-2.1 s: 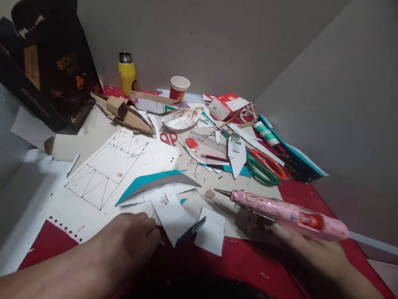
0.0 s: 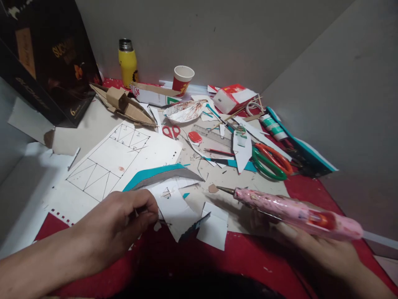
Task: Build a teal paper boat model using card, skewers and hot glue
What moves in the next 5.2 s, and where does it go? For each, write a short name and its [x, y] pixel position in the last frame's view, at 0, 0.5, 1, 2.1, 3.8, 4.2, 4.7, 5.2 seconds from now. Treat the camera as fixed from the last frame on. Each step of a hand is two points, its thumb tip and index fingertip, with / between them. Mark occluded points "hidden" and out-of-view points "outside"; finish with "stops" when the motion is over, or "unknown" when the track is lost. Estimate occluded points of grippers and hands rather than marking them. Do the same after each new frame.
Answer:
pink hot glue gun: [297, 213] [293, 213] [306, 207] hidden [300, 195] [272, 187] [282, 202] [277, 200]
thin white card strip: hidden [165, 213] [181, 203] hidden hidden hidden hidden hidden
left hand: [156, 214]/[154, 228] [159, 200]/[157, 204] [171, 188]/[171, 194] [137, 236]/[141, 251] [174, 190]/[167, 201] [178, 194]/[171, 187] [177, 196]/[174, 201] [169, 192]/[169, 202]
right hand: [269, 219]/[255, 218] [266, 217]/[255, 220] [263, 212]/[251, 195] unknown

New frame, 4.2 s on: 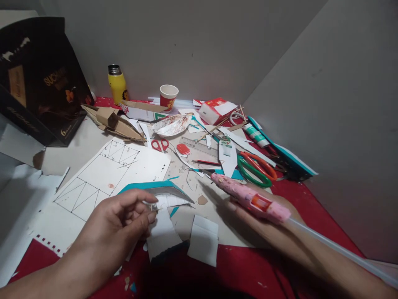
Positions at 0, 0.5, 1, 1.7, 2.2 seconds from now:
pink hot glue gun: [250, 199] [259, 214] [256, 212] [253, 211] [253, 211]
left hand: [160, 213]/[156, 205] [163, 213]/[161, 218] [158, 209]/[158, 218] [150, 209]/[155, 212] [154, 208]/[153, 214]
right hand: [232, 199]/[217, 179] [221, 214]/[204, 192] [221, 210]/[203, 195] [217, 211]/[201, 192] [219, 210]/[201, 191]

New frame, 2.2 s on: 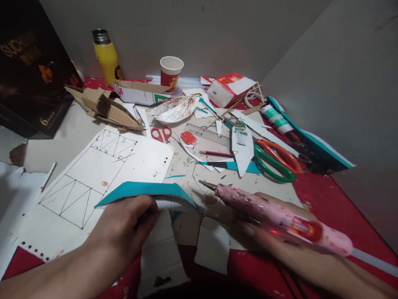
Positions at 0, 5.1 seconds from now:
left hand: [154, 211]/[153, 218] [138, 248]/[157, 227]

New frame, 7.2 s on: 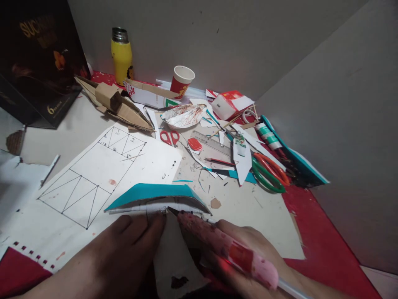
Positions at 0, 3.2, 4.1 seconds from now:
pink hot glue gun: [224, 247] [222, 258] [258, 199]
left hand: [146, 252]/[171, 228] [156, 258]/[163, 238] [153, 257]/[163, 233]
right hand: [207, 252]/[215, 256] [208, 257]/[210, 262] [251, 206]/[254, 196]

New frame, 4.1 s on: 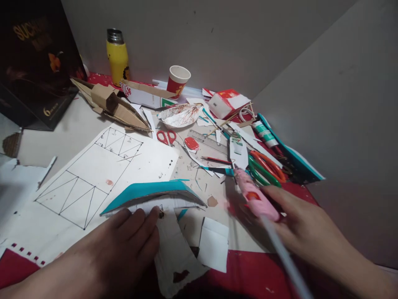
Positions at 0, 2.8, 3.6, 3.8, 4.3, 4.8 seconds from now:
left hand: [150, 256]/[160, 232] [146, 221]/[156, 220] [152, 210]/[158, 215] [151, 211]/[157, 216] [148, 211]/[145, 223] [150, 221]/[141, 236]
right hand: [246, 204]/[250, 193] [184, 208]/[178, 178] [186, 200]/[175, 191] [185, 199]/[175, 188] [184, 199]/[175, 190] [187, 201]/[177, 196]

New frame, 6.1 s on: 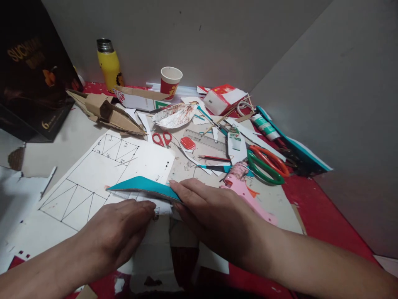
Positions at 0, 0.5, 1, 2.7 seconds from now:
right hand: [183, 203]/[174, 200] [186, 204]/[179, 207] [186, 204]/[174, 199] [183, 198]/[171, 183]

